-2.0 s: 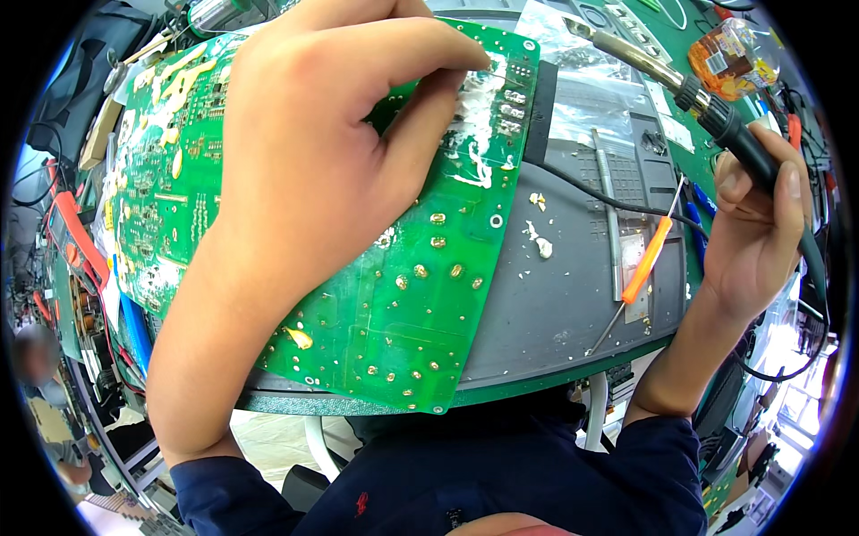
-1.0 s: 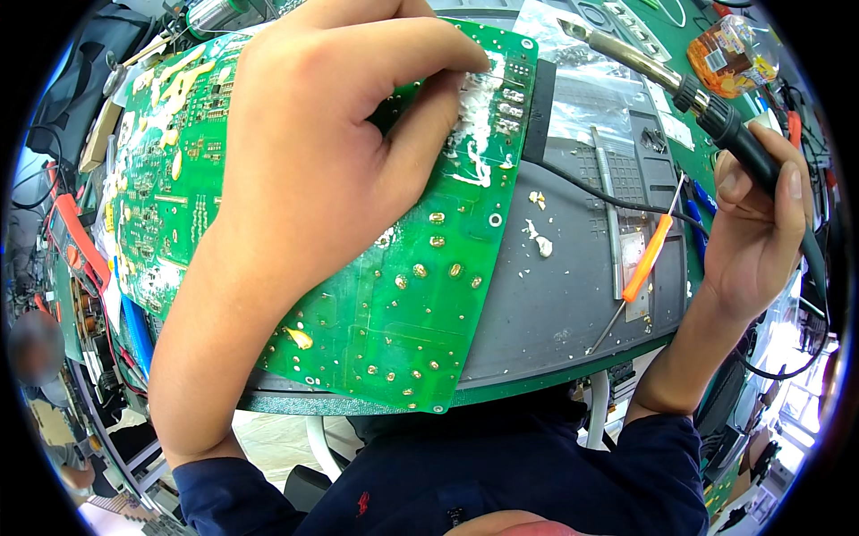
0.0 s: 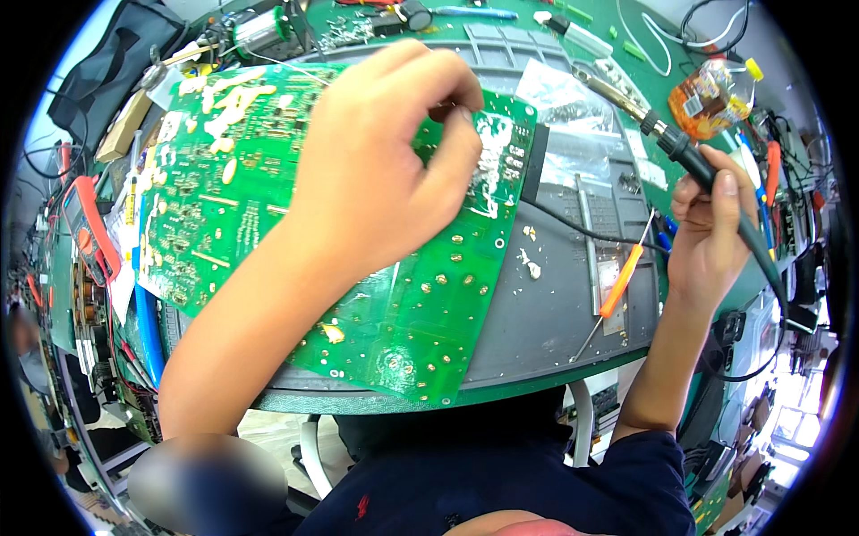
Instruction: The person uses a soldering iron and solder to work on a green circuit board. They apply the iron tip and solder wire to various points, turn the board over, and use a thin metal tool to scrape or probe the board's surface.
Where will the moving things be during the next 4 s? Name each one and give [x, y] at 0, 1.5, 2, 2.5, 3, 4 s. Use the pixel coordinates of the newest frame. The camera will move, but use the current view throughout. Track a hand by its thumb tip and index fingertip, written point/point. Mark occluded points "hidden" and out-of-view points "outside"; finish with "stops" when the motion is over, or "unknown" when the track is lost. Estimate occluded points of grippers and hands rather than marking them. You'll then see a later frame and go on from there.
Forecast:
soldering iron: [676, 143] outside outside hidden hidden hidden
thin silver scraping knife: [588, 241] [588, 241] [588, 241] [588, 241] [591, 247] [634, 126]
large green circuit board: [338, 230] [268, 200] [280, 205] [344, 226] [332, 226] [352, 226]
left hand: [453, 110]/[462, 102] [456, 91]/[442, 76] [445, 77]/[432, 62] [415, 55]/[419, 52] [431, 50]/[441, 42] [422, 82]/[427, 60]
right hand: [726, 175]/[701, 144] outside outside [706, 192]/[702, 177] [589, 232]/[611, 241] [666, 147]/[660, 133]

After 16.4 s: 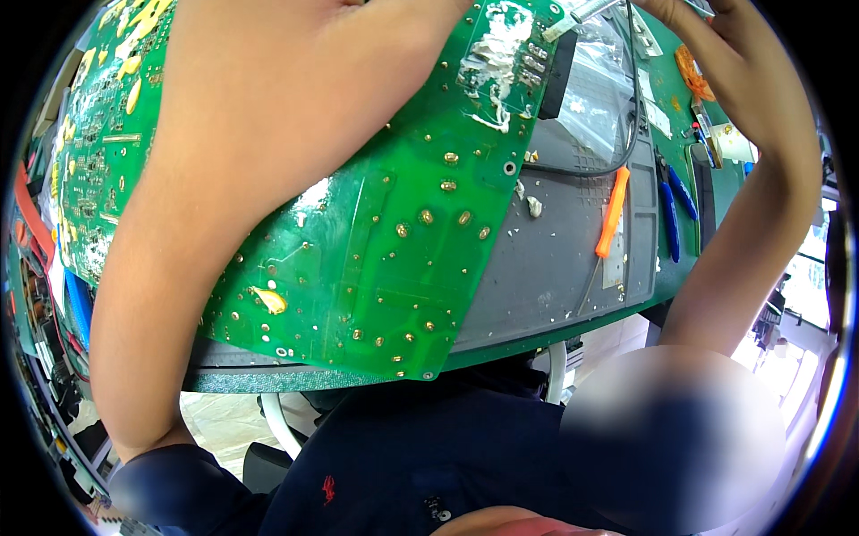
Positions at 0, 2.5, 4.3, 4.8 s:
thin silver scraping knife: [601, 5] [628, 62] [620, 75] [615, 73]
right hand: [657, 32]/[630, 16] [665, 72]/[644, 50] [657, 91]/[637, 64] [650, 92]/[632, 65]

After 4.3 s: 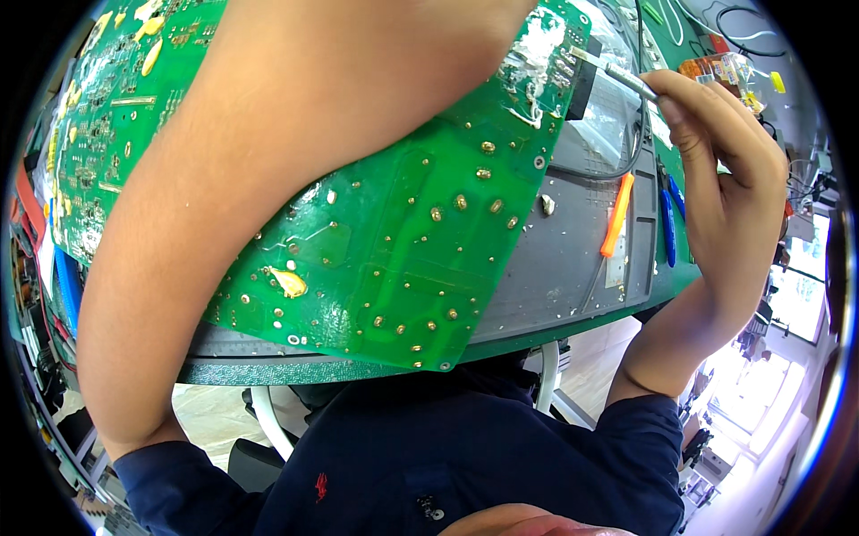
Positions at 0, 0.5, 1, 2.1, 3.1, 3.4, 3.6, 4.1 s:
right hand: [670, 102]/[652, 76] [662, 103]/[647, 77] [665, 107]/[651, 80] [667, 101]/[651, 79] [649, 89]/[630, 78] [655, 91]/[635, 82] [659, 95]/[641, 82] [660, 100]/[645, 81]

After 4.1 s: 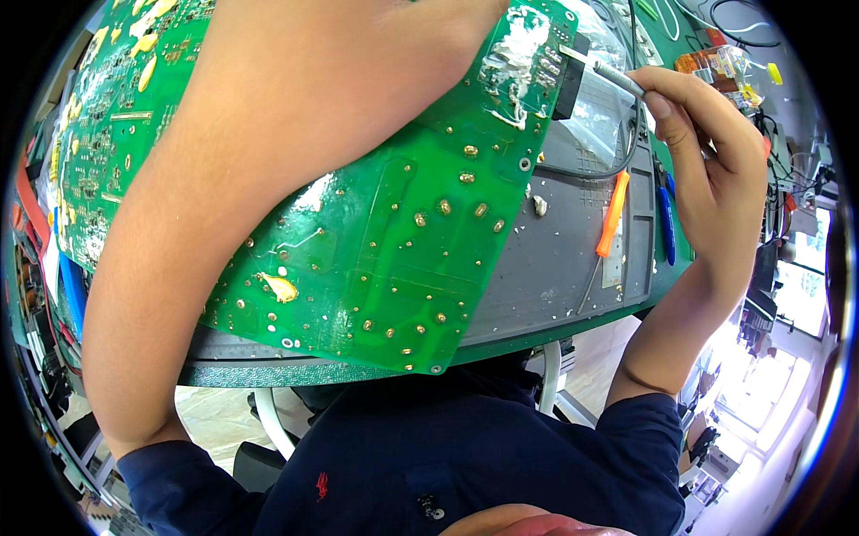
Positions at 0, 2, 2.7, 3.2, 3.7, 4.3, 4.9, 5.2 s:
thin silver scraping knife: [628, 84] [636, 48] [627, 40] [622, 41] [632, 59] [630, 68] [627, 85] [614, 91]
right hand: [652, 97]/[637, 78] [662, 52]/[646, 44] [640, 42]/[633, 30] [637, 42]/[626, 37] [657, 73]/[640, 53] [656, 83]/[644, 64] [651, 111]/[646, 91] [638, 112]/[631, 88]

